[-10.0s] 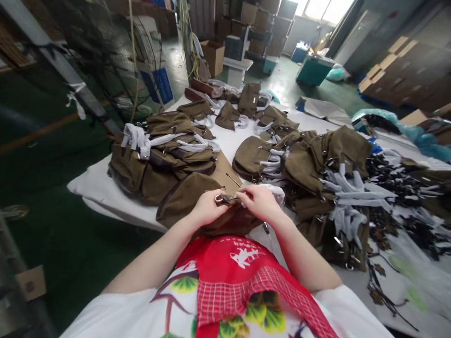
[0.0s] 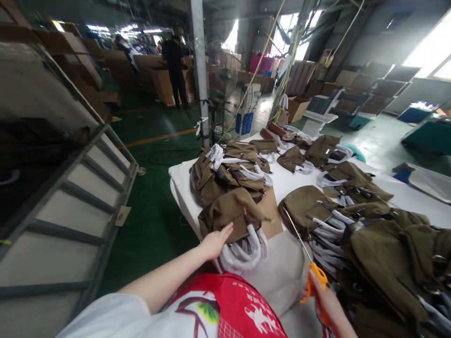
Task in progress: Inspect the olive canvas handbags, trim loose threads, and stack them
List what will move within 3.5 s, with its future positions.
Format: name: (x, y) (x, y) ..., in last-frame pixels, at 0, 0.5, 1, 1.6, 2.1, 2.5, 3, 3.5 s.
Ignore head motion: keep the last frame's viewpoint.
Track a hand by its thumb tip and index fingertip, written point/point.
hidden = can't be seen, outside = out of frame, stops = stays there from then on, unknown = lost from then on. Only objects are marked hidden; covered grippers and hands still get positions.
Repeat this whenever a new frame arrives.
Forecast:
orange air blow gun: (317, 274) (309, 297) stops
olive canvas handbag: (203, 177) (193, 162) (202, 141) (310, 242) (324, 333) (270, 294) (276, 304) (271, 304)
left hand: (220, 248)/(233, 230) (214, 182)/(209, 174) (218, 176)/(222, 169) (269, 290)/(285, 261) (274, 273)/(286, 247) (295, 277)/(276, 270) unknown

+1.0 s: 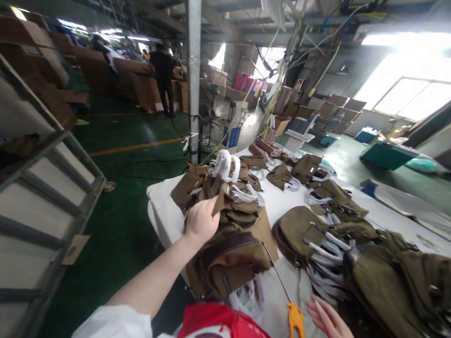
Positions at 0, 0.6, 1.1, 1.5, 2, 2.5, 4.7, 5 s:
orange air blow gun: (295, 316) (295, 316) (295, 316) (295, 316) (295, 316) (295, 316) outside outside
olive canvas handbag: (215, 195) outside hidden outside hidden outside hidden (141, 253)
left hand: (213, 208)/(218, 198) outside/(303, 327) outside/(301, 302) outside unknown

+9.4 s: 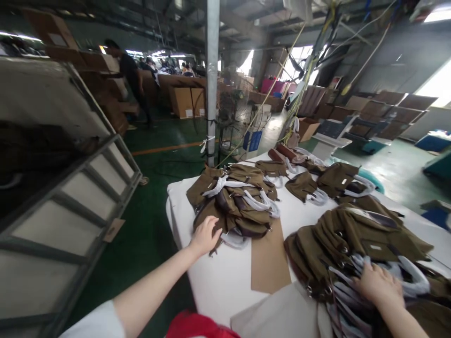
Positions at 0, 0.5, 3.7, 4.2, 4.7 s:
olive canvas handbag: (203, 188) (200, 185) (231, 324) (201, 295) (176, 271)
left hand: (219, 229)/(220, 220) (217, 187)/(215, 187) (218, 258)/(220, 253) unknown

